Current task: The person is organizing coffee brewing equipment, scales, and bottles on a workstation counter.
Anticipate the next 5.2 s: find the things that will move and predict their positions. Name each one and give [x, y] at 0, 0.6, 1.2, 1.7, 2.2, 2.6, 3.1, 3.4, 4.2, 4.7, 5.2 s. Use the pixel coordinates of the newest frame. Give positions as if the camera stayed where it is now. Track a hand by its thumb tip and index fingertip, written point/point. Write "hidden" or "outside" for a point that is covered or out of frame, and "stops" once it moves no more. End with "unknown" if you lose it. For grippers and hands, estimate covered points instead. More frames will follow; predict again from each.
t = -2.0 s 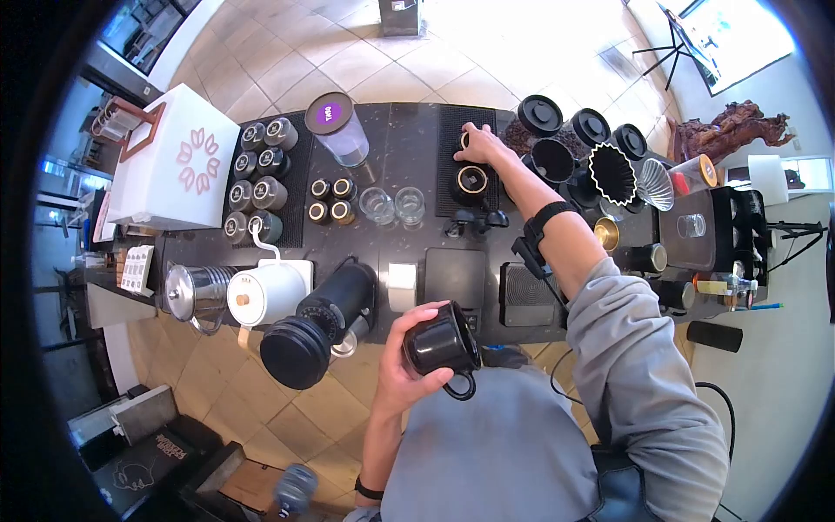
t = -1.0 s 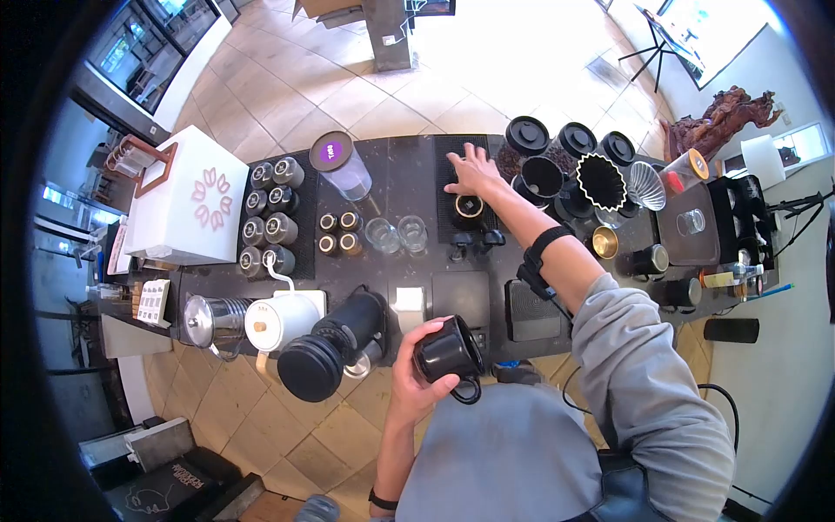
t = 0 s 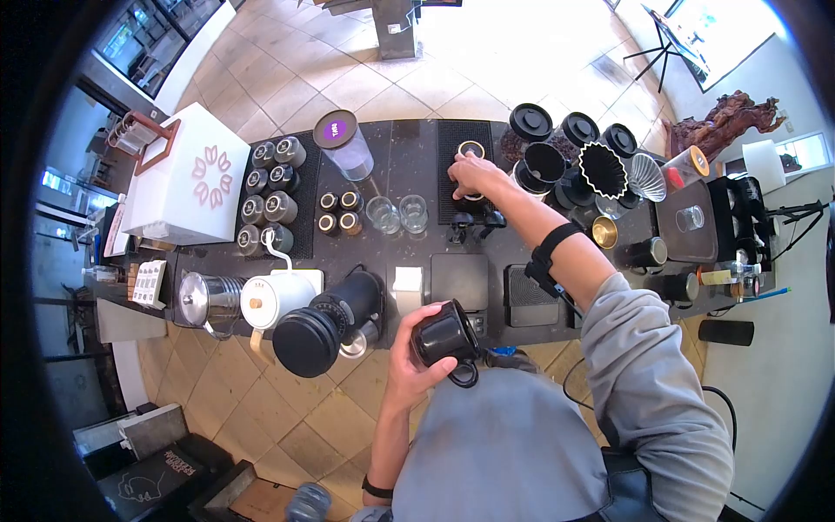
black ceramic mug: [445, 338] [451, 302] [499, 279] [489, 277] [500, 183] [454, 92] [463, 122] [466, 125] stops
left hand: [458, 363]/[436, 310] [463, 316]/[435, 271] [482, 318]/[460, 256] [493, 314]/[454, 249] [474, 309]/[415, 241] [453, 348]/[449, 305] [430, 360]/[425, 322] [438, 358]/[436, 322] [442, 354]/[442, 319] [458, 320]/[466, 302] [520, 317]/[527, 307]
right hand: [455, 200]/[457, 180] [503, 327]/[450, 293] [492, 317]/[510, 242] [500, 307]/[507, 255] [491, 231]/[506, 159] [446, 105]/[466, 69] [452, 137]/[472, 107] [453, 137]/[474, 112] [453, 130]/[466, 108] [492, 182]/[481, 181] [608, 354]/[606, 349]

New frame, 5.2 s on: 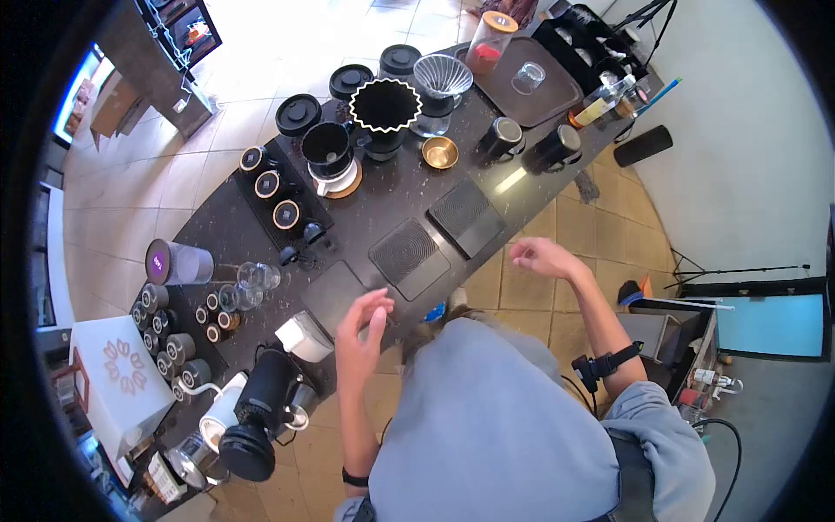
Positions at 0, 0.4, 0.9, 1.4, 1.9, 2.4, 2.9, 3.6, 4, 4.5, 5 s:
left hand: [381, 311]/[384, 295] [460, 280]/[448, 262] [476, 261]/[450, 247] [470, 266]/[448, 247] [470, 270]/[453, 253] [469, 274]/[455, 255] [470, 282]/[466, 271] [430, 256]/[427, 249] [496, 166]/[489, 148] [518, 152]/[519, 126] [496, 193]/[490, 185]
right hand: [516, 264]/[513, 259] [508, 211]/[505, 203] [504, 214]/[493, 213] [504, 216]/[495, 216] [502, 218]/[492, 217] [506, 217]/[494, 215] [496, 205]/[496, 196] [437, 173]/[447, 136] [539, 135]/[539, 115] [571, 140]/[575, 119] [575, 148]/[573, 132]

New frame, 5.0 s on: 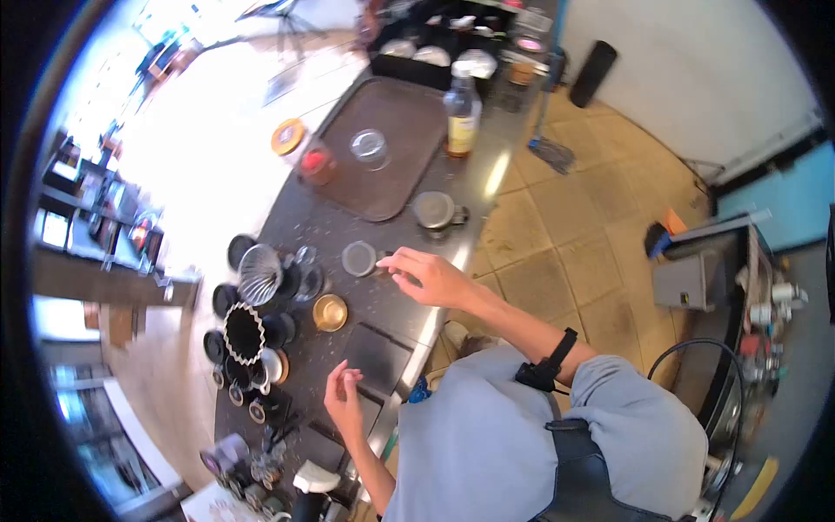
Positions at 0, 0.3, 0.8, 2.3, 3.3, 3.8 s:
clear drinking glass: hidden hidden hidden [717, 488] [731, 465] [732, 455]
left hand: [348, 374]/[346, 362] [397, 368]/[402, 354] [544, 416]/[550, 406] [681, 369]/[679, 369] [720, 464]/[725, 464] [722, 458]/[725, 457]
right hand: [400, 276]/[384, 263] [543, 334]/[537, 321] [590, 447]/[593, 437] [685, 475]/[685, 473] [704, 486]/[708, 492] [704, 487]/[706, 491]

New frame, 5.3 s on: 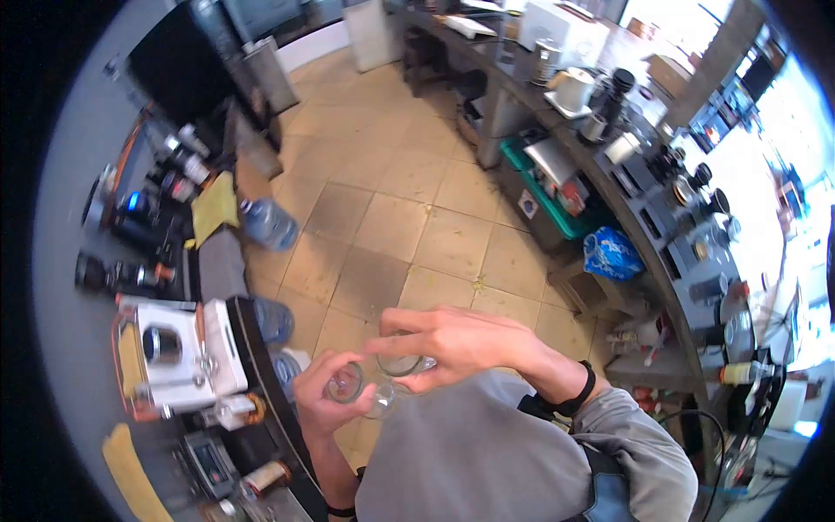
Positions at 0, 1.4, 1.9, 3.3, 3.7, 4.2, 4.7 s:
clear drinking glass: [355, 389] [545, 64] [591, 29] [658, 101] [652, 112] [647, 122] [645, 124]
clear drinking glass: [404, 359] [569, 75] [622, 44] [656, 136] stops
left hand: [370, 387]/[357, 358] [548, 78]/[558, 67] [593, 38]/[604, 31] [662, 100]/[665, 96] [655, 112]/[658, 108] [648, 122]/[653, 118] [647, 126]/[652, 121]
right hand: [402, 385]/[367, 350] [563, 78]/[563, 61] [618, 49]/[623, 38] [655, 132]/[662, 132] stops

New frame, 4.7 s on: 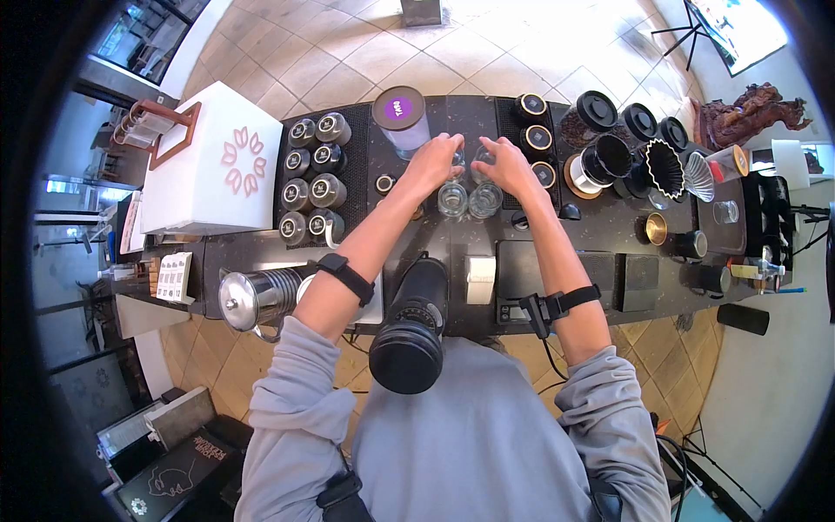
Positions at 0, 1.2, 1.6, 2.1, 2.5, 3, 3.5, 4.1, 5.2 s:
clear jar with purple-labeled lid: [402, 120] [402, 120] [402, 120] [402, 123] [408, 122] [391, 113] [188, 299] [251, 467] [208, 305]
left hand: [461, 171]/[457, 147] [465, 179]/[464, 148] [466, 173]/[461, 143] [346, 123]/[348, 130] [214, 291]/[231, 292] [217, 326]/[230, 321] [218, 373]/[183, 344] [243, 437]/[243, 414] [216, 324]/[204, 304]
right hand: [475, 167]/[483, 138] [473, 175]/[477, 146] [473, 171]/[480, 144] [396, 134]/[404, 86] [383, 137]/[381, 90] [371, 122]/[357, 75] [173, 401]/[53, 295] [258, 498]/[218, 488] [193, 329]/[177, 305]

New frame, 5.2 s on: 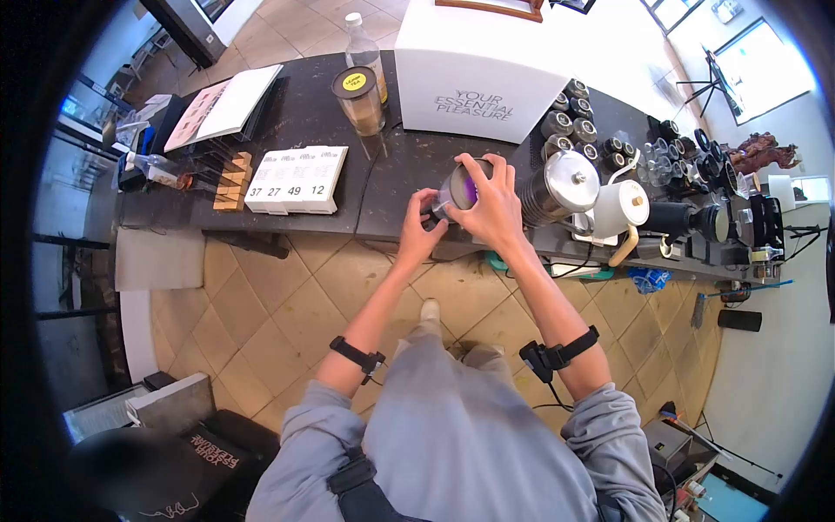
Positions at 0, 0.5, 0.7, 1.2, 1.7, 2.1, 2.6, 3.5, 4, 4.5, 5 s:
clear jar with purple-labeled lid: [459, 192] [454, 179] [451, 176] [448, 176] [450, 171] [452, 168] [480, 174] hidden hidden hidden hidden
left hand: [448, 224]/[434, 194] [438, 205]/[429, 179] [436, 204]/[430, 178] [429, 205]/[425, 183] [360, 127]/[334, 120] [361, 126]/[347, 120] [392, 183]/[395, 173] [692, 436]/[689, 437] [640, 367]/[637, 367] [658, 403]/[655, 402] [672, 428]/[669, 426]
right hand: [456, 210]/[464, 160] [445, 196]/[450, 149] [441, 190]/[446, 144] [438, 188]/[443, 142] [437, 187]/[446, 141] [435, 189]/[446, 141] [510, 236]/[516, 216] [546, 470]/[544, 468] [548, 476]/[545, 474] [576, 473]/[576, 470] [626, 496]/[623, 495]

